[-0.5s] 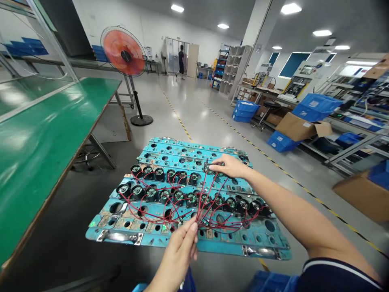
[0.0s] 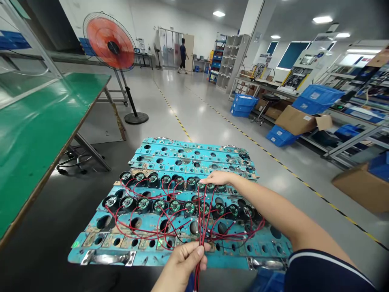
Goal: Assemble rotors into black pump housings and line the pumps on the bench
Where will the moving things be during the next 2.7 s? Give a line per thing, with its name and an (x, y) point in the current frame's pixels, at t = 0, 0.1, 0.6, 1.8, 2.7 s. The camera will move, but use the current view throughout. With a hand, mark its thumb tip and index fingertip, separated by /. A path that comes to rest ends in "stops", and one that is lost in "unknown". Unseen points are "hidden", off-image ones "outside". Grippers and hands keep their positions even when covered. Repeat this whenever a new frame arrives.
bunch of black pumps with red wires: (208, 186) (208, 185) (215, 185) stops
left hand: (205, 245)/(210, 249) (206, 241)/(211, 245) (220, 233)/(222, 233) (225, 256)/(223, 250) (204, 200)/(202, 204)
right hand: (199, 183)/(206, 186) (201, 183)/(207, 186) (221, 171)/(219, 178) (231, 197)/(229, 200) (231, 196)/(229, 198)

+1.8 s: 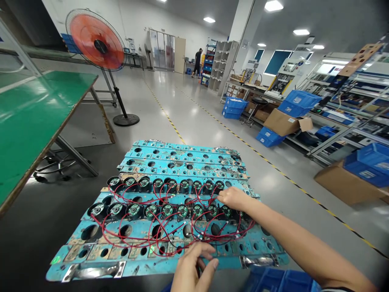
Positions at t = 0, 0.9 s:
left hand: (218, 257)/(216, 251) (196, 202)/(195, 206)

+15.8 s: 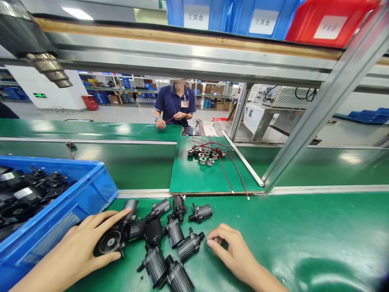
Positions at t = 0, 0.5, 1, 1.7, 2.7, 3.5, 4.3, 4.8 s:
large black pump housing: (114, 235) (99, 223) stops
black pump housing: (179, 277) hidden hidden (233, 287) (224, 289) outside hidden hidden
rotor with red wire: (210, 161) (211, 159) (210, 168) outside (228, 283) hidden hidden hidden
left hand: (116, 249)/(129, 209) (167, 255)/(179, 226) outside/(194, 282) outside/(235, 271) outside (237, 283)/(229, 257) unknown
right hand: (210, 240)/(208, 242) (217, 166)/(213, 160) (213, 171)/(211, 164) outside/(239, 269) outside/(229, 290) (245, 291)/(244, 290) (219, 160)/(223, 153) (206, 151)/(210, 152)

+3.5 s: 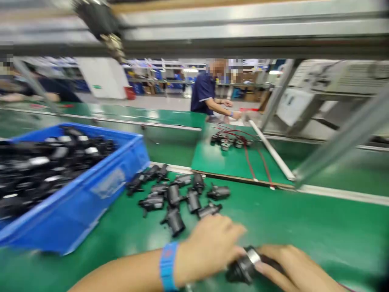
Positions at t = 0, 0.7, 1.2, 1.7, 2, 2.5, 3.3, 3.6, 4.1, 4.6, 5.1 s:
black pump housing: (244, 266) hidden hidden (257, 240) stops
black pump housing: (209, 212) hidden hidden hidden (230, 217) (229, 218) (232, 227) (233, 227) (231, 225) (234, 223) (261, 276)
black pump housing: (219, 193) (219, 193) (219, 193) (219, 193) (219, 193) (219, 193) (219, 193) (219, 193) (219, 193) (219, 193) (230, 198)
rotor with red wire: hidden hidden hidden (240, 161) (242, 161) (240, 193) (237, 220) (235, 220) (235, 220) hidden hidden
right hand: (258, 267)/(257, 267) (245, 149)/(250, 142) (232, 138)/(236, 140) (235, 155)/(240, 145) (243, 164)/(240, 158) (243, 196)/(242, 191) (236, 240)/(239, 216) (238, 232)/(233, 212) (239, 230)/(236, 216) (241, 223)/(235, 213) (258, 204)/(253, 205)

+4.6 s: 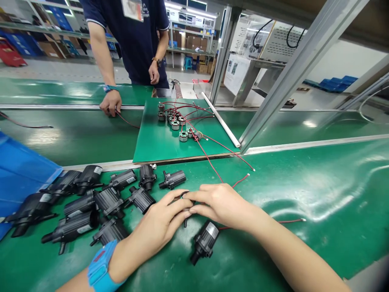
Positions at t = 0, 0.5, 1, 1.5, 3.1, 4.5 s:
black pump housing: (205, 239) (205, 239) (205, 239) (205, 239) hidden (234, 190)
black pump housing: (186, 209) (213, 248) (213, 248) (213, 248) hidden (234, 201)
black pump housing: (173, 179) (182, 182) (175, 198) (182, 201) (179, 201) (233, 214)
rotor with red wire: (190, 132) (190, 132) (191, 131) (183, 181) hidden hidden
left hand: (185, 210)/(192, 204) (181, 187)/(186, 172) (185, 200)/(178, 190) (188, 206)/(184, 187) (190, 210)/(191, 204) (138, 209)/(149, 195)
right hand: (191, 209)/(186, 199) (206, 182)/(203, 183) (191, 134)/(189, 127) (191, 185)/(186, 169) (188, 205)/(179, 197) (227, 217)/(238, 183)

